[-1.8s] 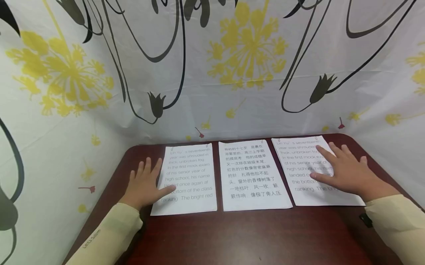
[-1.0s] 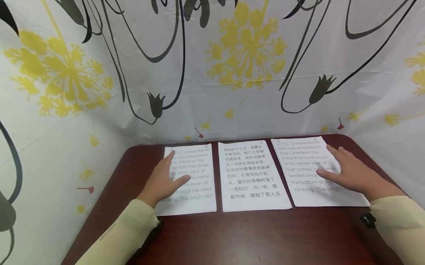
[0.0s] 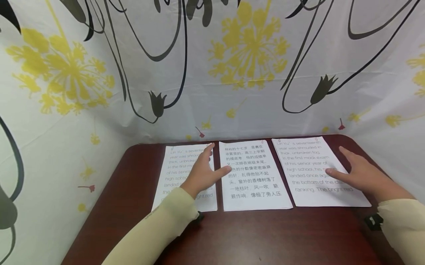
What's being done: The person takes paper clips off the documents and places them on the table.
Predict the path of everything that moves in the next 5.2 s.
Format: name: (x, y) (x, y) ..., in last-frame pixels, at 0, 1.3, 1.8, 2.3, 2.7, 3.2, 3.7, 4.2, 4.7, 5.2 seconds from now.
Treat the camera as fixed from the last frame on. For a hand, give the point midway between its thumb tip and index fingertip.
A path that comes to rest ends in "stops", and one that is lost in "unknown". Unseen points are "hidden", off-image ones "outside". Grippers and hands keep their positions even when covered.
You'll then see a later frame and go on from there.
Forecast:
left hand: (225, 155) (272, 157) (285, 161) (294, 164) (295, 164) (296, 164) (299, 164) (294, 163) (295, 164) (297, 167)
right hand: (339, 158) (348, 167) (348, 168) (348, 169) (347, 169) (346, 169) (346, 168) (346, 168) (349, 164) (354, 168)

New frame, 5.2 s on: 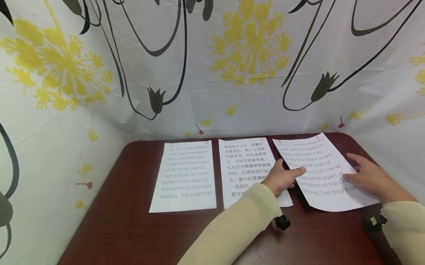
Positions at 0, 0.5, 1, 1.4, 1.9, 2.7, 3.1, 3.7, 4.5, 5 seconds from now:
white document with English text: (321, 172) (321, 170) (320, 163) (316, 160) (311, 156) (292, 154) (284, 154) (269, 158) (250, 166) (242, 175)
pink paper clip: (318, 137) (317, 132) (318, 124) (319, 118) (317, 111) (304, 104) (298, 100) (284, 103) (275, 112) (273, 123)
red paper clip: (280, 142) (282, 141) (279, 140) (277, 132) (271, 122) (256, 111) (246, 108) (230, 112) (215, 118) (210, 125)
left hand: (297, 165) (298, 165) (294, 160) (289, 157) (279, 143) (258, 125) (248, 120) (231, 122) (214, 129) (208, 136)
right hand: (353, 166) (353, 165) (351, 161) (350, 157) (343, 155) (328, 153) (322, 154) (306, 159) (294, 154) (288, 140)

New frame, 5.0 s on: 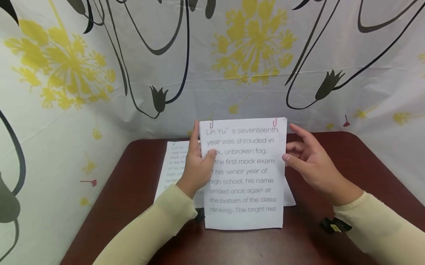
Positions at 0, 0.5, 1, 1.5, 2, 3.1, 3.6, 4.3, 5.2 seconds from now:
pink paper clip: (275, 122) (274, 125) (272, 126) (273, 126) (273, 126) (275, 122) (276, 117) (277, 116) (283, 116)
right hand: (290, 140) (282, 125) (276, 124) (272, 125) (272, 125) (275, 120) (276, 116) (277, 115) (283, 116)

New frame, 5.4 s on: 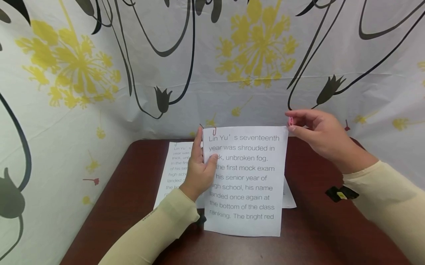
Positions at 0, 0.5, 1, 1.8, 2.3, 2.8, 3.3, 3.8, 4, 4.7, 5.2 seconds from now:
pink paper clip: (291, 121) (301, 131) (309, 146) (306, 176) (302, 189) (297, 200) (297, 209) (296, 213) (296, 215) (297, 219) (299, 222)
right hand: (291, 122) (301, 132) (309, 147) (305, 177) (302, 190) (298, 201) (298, 209) (297, 214) (297, 216) (297, 220) (297, 221)

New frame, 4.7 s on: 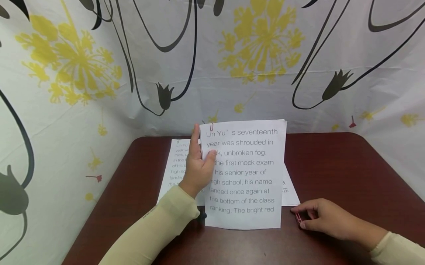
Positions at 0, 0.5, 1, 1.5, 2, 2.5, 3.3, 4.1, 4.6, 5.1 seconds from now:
right hand: (300, 219) (300, 220) (300, 195) (304, 163) (285, 144) (258, 138) (230, 128) (220, 128) stops

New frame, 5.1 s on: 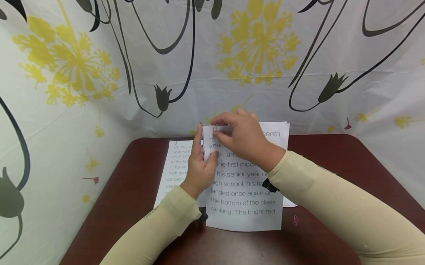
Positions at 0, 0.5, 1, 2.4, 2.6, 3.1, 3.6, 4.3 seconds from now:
red paper clip: (215, 128) (215, 124) (218, 119) (261, 119) (265, 127) (279, 147) (291, 160) (300, 184)
right hand: (216, 129) (218, 124) (220, 119) (261, 121) (266, 129) (280, 149) (293, 163) (302, 186)

